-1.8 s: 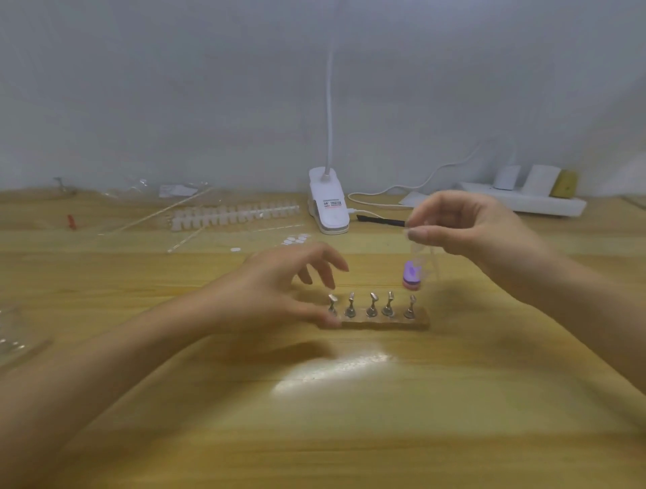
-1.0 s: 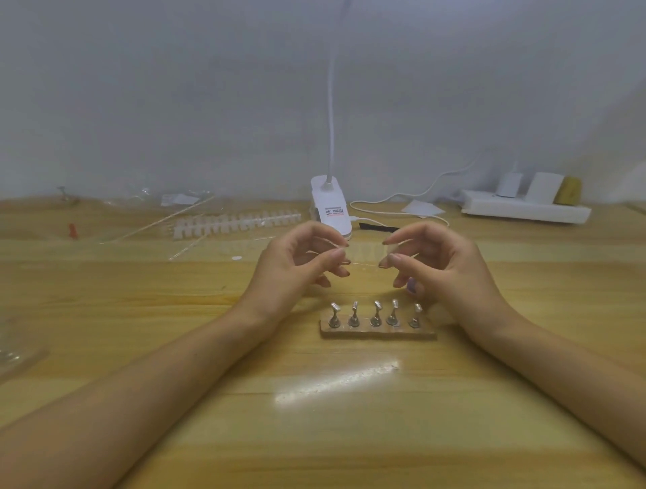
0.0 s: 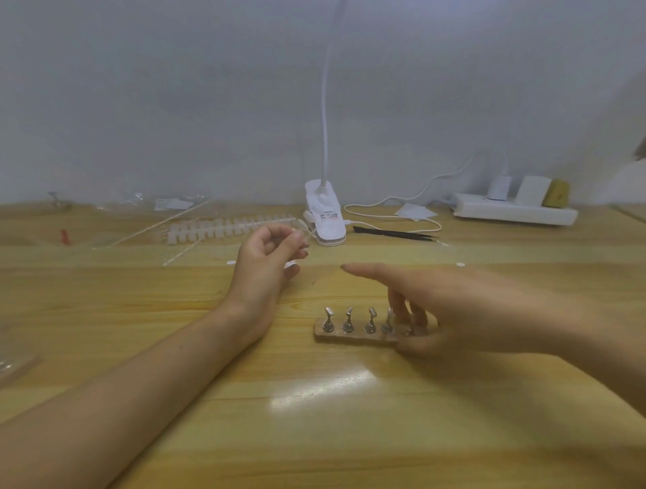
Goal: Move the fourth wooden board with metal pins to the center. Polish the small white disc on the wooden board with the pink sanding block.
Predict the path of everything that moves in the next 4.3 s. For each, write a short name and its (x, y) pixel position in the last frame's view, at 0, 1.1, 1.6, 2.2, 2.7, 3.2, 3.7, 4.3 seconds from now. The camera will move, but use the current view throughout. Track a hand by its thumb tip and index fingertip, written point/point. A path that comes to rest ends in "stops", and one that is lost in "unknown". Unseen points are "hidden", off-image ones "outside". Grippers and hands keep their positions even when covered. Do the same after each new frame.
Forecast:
wooden board with five metal pins: (370, 332) (360, 323) stops
pink and purple sanding block: (408, 288) (408, 288) (414, 284) (420, 281) (392, 250) (357, 280) stops
short clear strip of nail tips: (311, 224) (331, 223) (370, 267) (354, 292) stops
small clear nail tip: hidden hidden hidden (333, 248) (343, 255) (353, 266) (354, 269) (351, 272)
left hand: (301, 232)/(298, 232) (323, 235)/(316, 236) (346, 257)/(338, 264) (338, 249)/(324, 255) (342, 251)/(341, 259) (351, 260)/(347, 271) (352, 268)/(347, 275) (354, 272)/(342, 273)
right hand: (384, 353)/(339, 269) (385, 322)/(368, 230) (387, 249)/(370, 239) (390, 245)/(376, 250) (392, 242)/(385, 237) (361, 277)/(362, 268) (356, 278)/(359, 266) (361, 279)/(358, 264)

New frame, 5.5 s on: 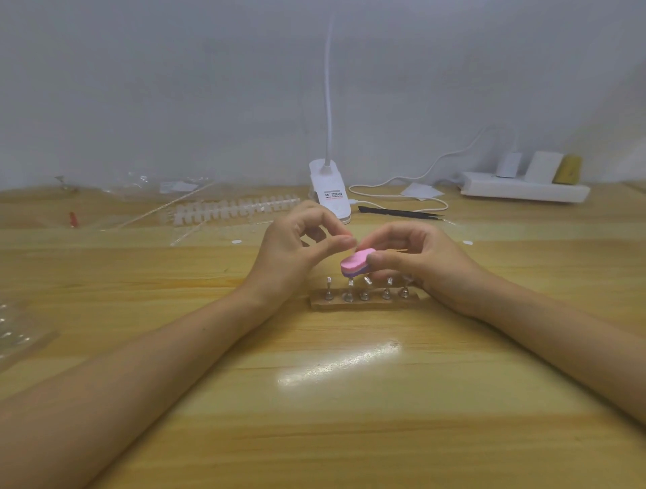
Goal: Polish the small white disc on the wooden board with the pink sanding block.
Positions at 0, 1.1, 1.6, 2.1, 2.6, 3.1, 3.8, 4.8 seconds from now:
pink and purple sanding block: (358, 262) (368, 247) (365, 249) (365, 256) (357, 267) (369, 249) (360, 262) (369, 249)
right hand: (362, 255)/(353, 250) (375, 239)/(372, 240) (373, 243)/(373, 242) (373, 241)/(373, 242) (367, 246)/(368, 248) (378, 236)/(374, 237) (367, 248)/(365, 249) (375, 240)/(369, 242)

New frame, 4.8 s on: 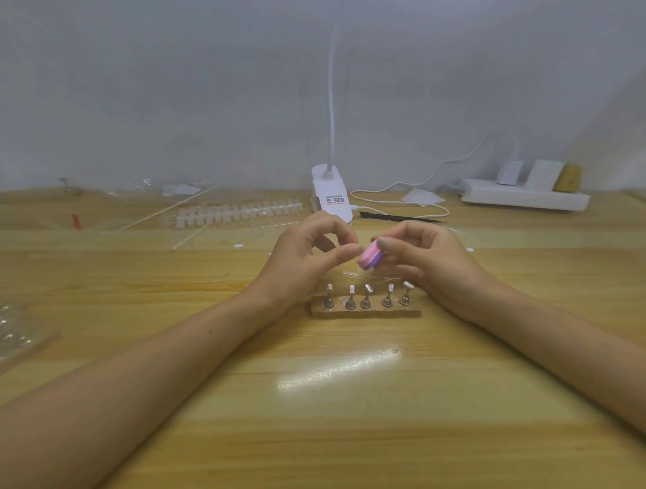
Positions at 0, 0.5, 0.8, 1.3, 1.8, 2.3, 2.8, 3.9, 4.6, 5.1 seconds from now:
pink and purple sanding block: (370, 255) (376, 251) (363, 269) (369, 257) (362, 272) (366, 262) (367, 258) (359, 269) stops
right hand: (376, 246)/(371, 247) (379, 239)/(374, 246) (370, 249)/(368, 253) (376, 243)/(374, 249) (367, 254)/(366, 255) (374, 248)/(372, 249) (374, 247)/(374, 247) (369, 254)/(368, 254) stops

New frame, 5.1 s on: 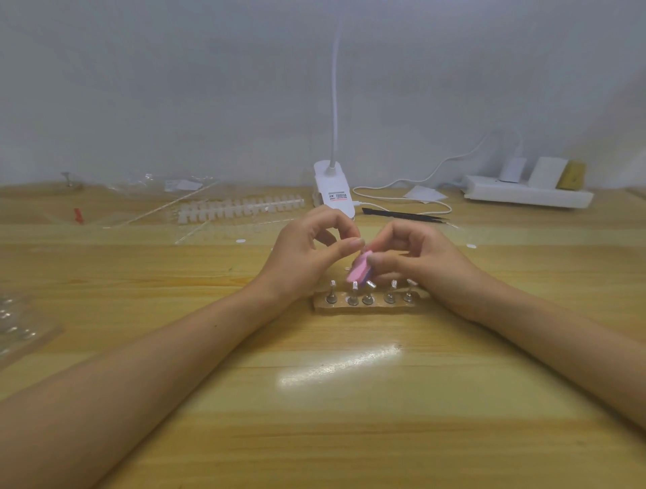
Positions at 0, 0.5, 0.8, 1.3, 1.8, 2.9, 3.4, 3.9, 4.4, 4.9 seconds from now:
pink and purple sanding block: (360, 268) (363, 263) (371, 254) (378, 249) (386, 253) (386, 253) (386, 253) (386, 253) (379, 242) (364, 241)
small clear nail tip: (364, 243) (367, 243) (366, 246) (369, 249) (365, 245) (332, 281) stops
left hand: (363, 241)/(359, 246) (364, 242)/(359, 247) (365, 244)/(359, 248) (370, 248)/(365, 252) (370, 238)/(364, 247) (319, 292)/(330, 281) (334, 301)/(335, 288) (336, 302)/(335, 290) (340, 254)/(345, 253) (354, 270)/(353, 256)
right hand: (369, 252)/(373, 251) (372, 245)/(374, 245) (376, 242)/(376, 243) (383, 234)/(383, 236) (374, 250)/(372, 230) (325, 288)/(328, 276) (325, 290)/(331, 284) (377, 237)/(373, 241) (388, 273)/(381, 249) (377, 279)/(380, 255)

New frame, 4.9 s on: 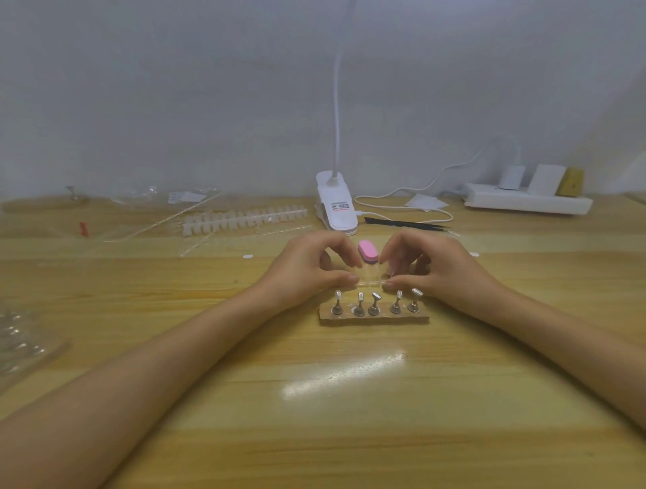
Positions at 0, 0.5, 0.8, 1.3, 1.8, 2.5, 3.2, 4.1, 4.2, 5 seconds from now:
pink and purple sanding block: (367, 251) (367, 251) (367, 251) (367, 251) (367, 251) (369, 259) (357, 268) (350, 269) (365, 242) (356, 269)
short clear strip of nail tips: (371, 279) (372, 279) (375, 280) (381, 279) (352, 282) stops
small clear nail tip: hidden hidden hidden (359, 269) (339, 240) (360, 250) (353, 248) stops
left hand: (358, 280)/(357, 266) (351, 275)/(350, 269) (353, 278)/(349, 279) (357, 270)/(353, 272) (338, 240)/(336, 246) (358, 249)/(353, 252) (352, 245)/(347, 247) stops
right hand: (382, 289)/(384, 265) (379, 286)/(382, 265) (378, 289)/(389, 268) (388, 281)/(394, 269) (393, 243)/(381, 239) (362, 258)/(352, 252) (361, 249)/(357, 255) (357, 252)/(354, 254) (368, 236)/(361, 242) (357, 258)/(353, 263)

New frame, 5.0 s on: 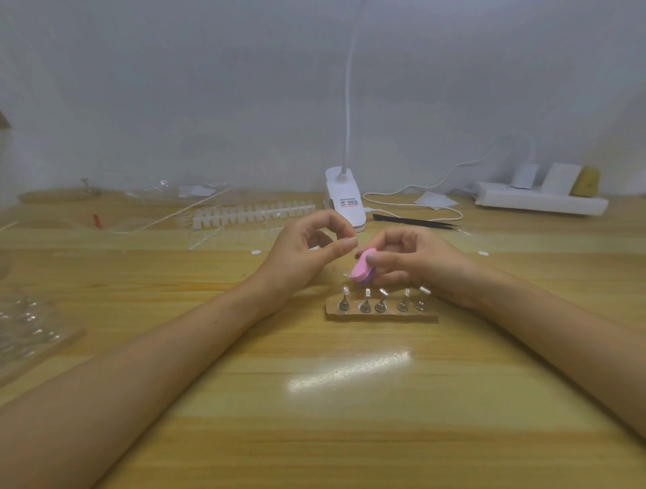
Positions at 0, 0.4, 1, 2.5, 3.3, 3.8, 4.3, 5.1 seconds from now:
pink and purple sanding block: (363, 265) (375, 244) (372, 249) (360, 263) (358, 259) (369, 247) (378, 236) (360, 261)
left hand: (358, 241)/(350, 245) (361, 244)/(355, 247) (366, 249)/(363, 251) (356, 246)/(353, 246) stops
right hand: (364, 254)/(361, 260) (375, 231)/(372, 244) (375, 234)/(369, 244) (366, 245)/(362, 249) (364, 248)/(359, 249) (372, 240)/(364, 241) (379, 230)/(371, 237) (366, 245)/(364, 249)

